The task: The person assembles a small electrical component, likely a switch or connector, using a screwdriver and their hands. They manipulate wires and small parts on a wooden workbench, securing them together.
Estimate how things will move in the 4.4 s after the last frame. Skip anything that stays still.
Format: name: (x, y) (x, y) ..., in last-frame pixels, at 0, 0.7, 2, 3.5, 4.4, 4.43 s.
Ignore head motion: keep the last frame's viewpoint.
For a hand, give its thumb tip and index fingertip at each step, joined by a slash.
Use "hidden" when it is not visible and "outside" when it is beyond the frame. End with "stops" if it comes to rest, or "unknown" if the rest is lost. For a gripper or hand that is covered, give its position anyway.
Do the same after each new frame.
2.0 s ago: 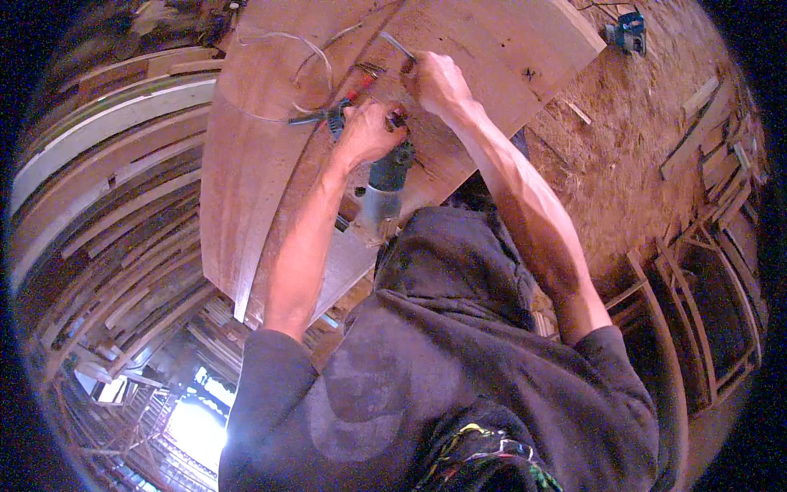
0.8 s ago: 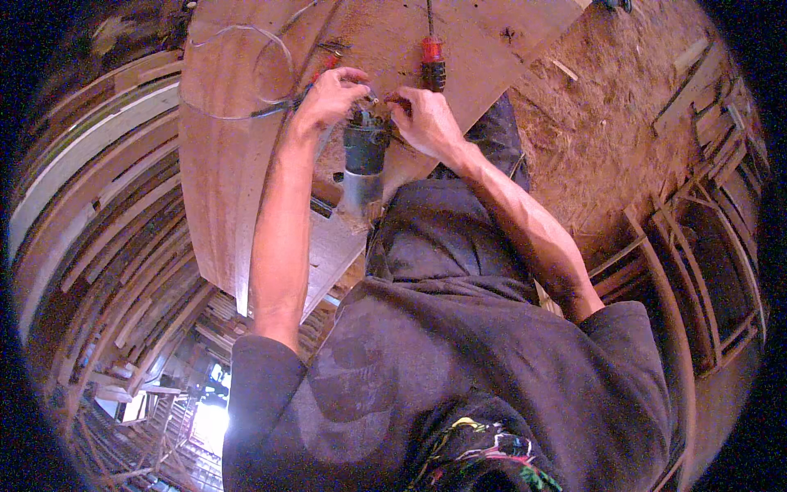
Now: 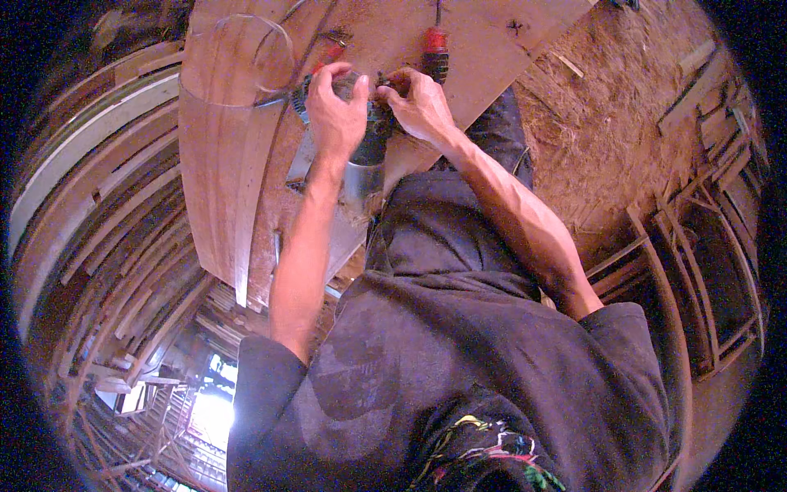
small black wired switch: (384, 84) (398, 88) (396, 115) (400, 118) (410, 125) (408, 127)
gray power cord: (231, 105) (232, 109) (235, 103) (235, 93) stops
left hand: (369, 81)/(347, 71) (372, 108)/(376, 97) (378, 111)/(380, 108) (382, 112)/(381, 111) stops
right hand: (380, 89)/(390, 81) (395, 87)/(399, 77) (399, 123)/(391, 107) (405, 125)/(396, 106) (400, 116)/(398, 126) (400, 116)/(398, 121)

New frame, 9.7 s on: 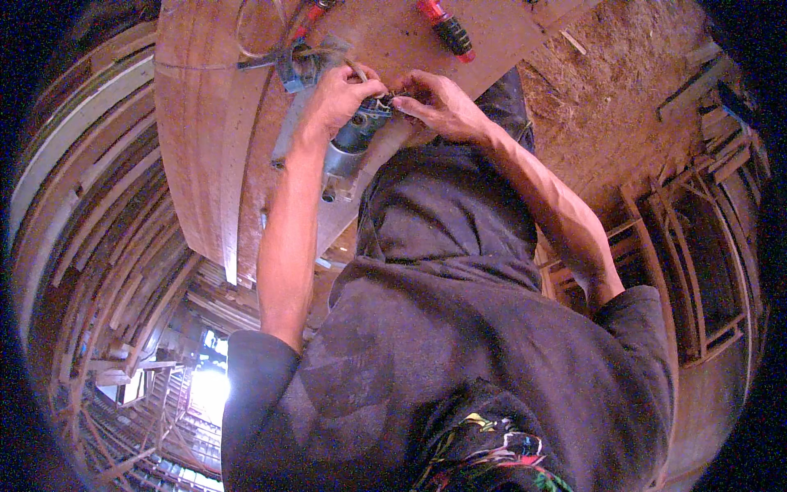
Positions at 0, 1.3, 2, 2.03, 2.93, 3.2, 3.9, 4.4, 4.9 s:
small black wired switch: (402, 95) (394, 88) (393, 92) (393, 92) (402, 81) (403, 86) (397, 94) (393, 89) (389, 84)
right hand: (396, 103)/(397, 92) (403, 83)/(401, 80) (394, 78)/(389, 78) (396, 79)/(391, 79) (403, 90)/(398, 70) (403, 94)/(397, 70) (396, 77)/(398, 92) (396, 96)/(393, 82) (396, 93)/(398, 80)

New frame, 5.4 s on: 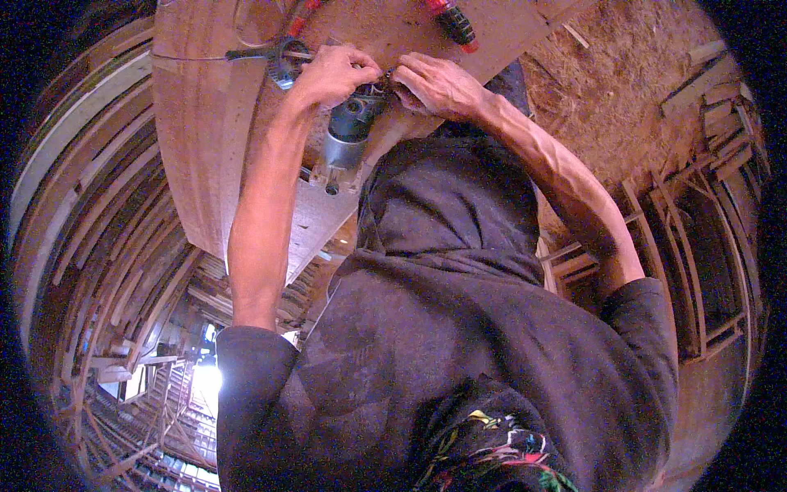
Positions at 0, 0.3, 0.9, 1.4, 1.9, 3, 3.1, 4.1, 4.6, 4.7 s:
small black wired switch: (390, 79) (396, 74) (398, 73) (398, 67) (397, 68) (394, 67) (394, 68) (392, 49) (382, 51) (377, 44)
left hand: (374, 75)/(372, 71) (375, 77)/(373, 73) (378, 76)/(379, 71) (381, 75)/(378, 69) (377, 69)/(370, 74) (377, 75)/(375, 64) (377, 76)/(375, 64) (367, 60)/(368, 54) (374, 63)/(367, 46) (370, 61)/(363, 48)
right hand: (398, 93)/(398, 79) (399, 81)/(400, 60) (396, 82)/(402, 67) (396, 78)/(403, 57) (393, 80)/(400, 58) (389, 73)/(403, 57) (389, 73)/(405, 58) (386, 49)/(398, 42) (379, 36)/(393, 38) (385, 37)/(393, 37)

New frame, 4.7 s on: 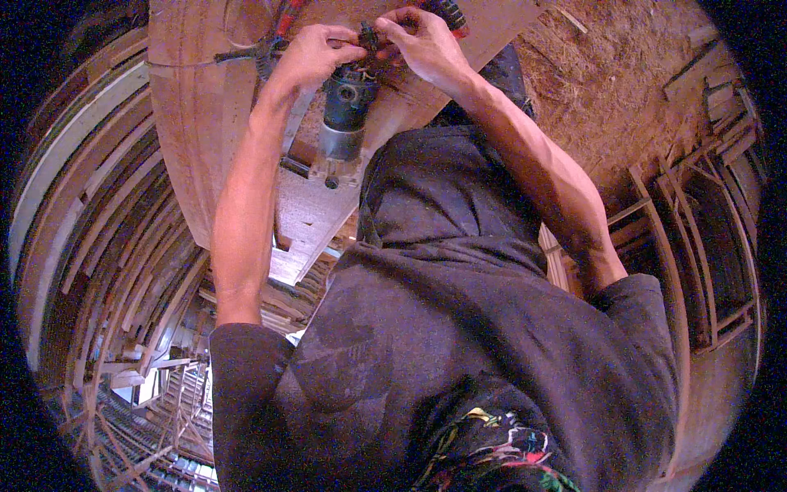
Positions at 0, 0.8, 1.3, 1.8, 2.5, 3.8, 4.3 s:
left hand: (363, 54)/(356, 41) (364, 42)/(359, 44) (380, 39)/(359, 45) (370, 37)/(359, 48) (369, 37)/(354, 47) (364, 47)/(363, 40) (363, 56)/(364, 39)
right hand: (376, 28)/(384, 28) (360, 55)/(375, 61) (365, 53)/(374, 55) (373, 54)/(374, 60) (372, 57)/(377, 56) (376, 56)/(383, 55) (370, 58)/(392, 64)

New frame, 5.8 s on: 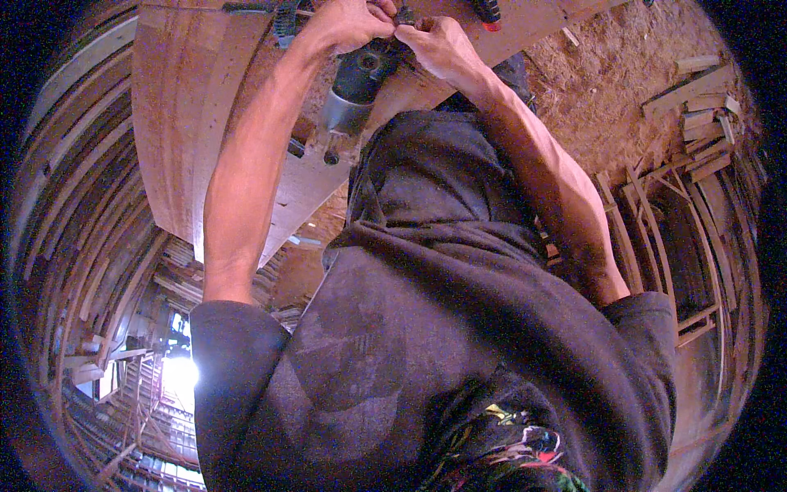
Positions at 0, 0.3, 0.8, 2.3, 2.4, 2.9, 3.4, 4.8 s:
left hand: (388, 33)/(384, 18) (383, 30)/(384, 15) (381, 28)/(380, 13) (389, 27)/(383, 8) (387, 29)/(381, 10) (384, 28)/(382, 13) (384, 22)/(384, 7) (384, 42)/(382, 34)
right hand: (398, 33)/(408, 44) (399, 31)/(399, 44) (396, 26)/(393, 35) (404, 34)/(398, 30) (404, 38)/(394, 34) (410, 44)/(411, 42) (406, 49)/(406, 26) (399, 31)/(402, 16)

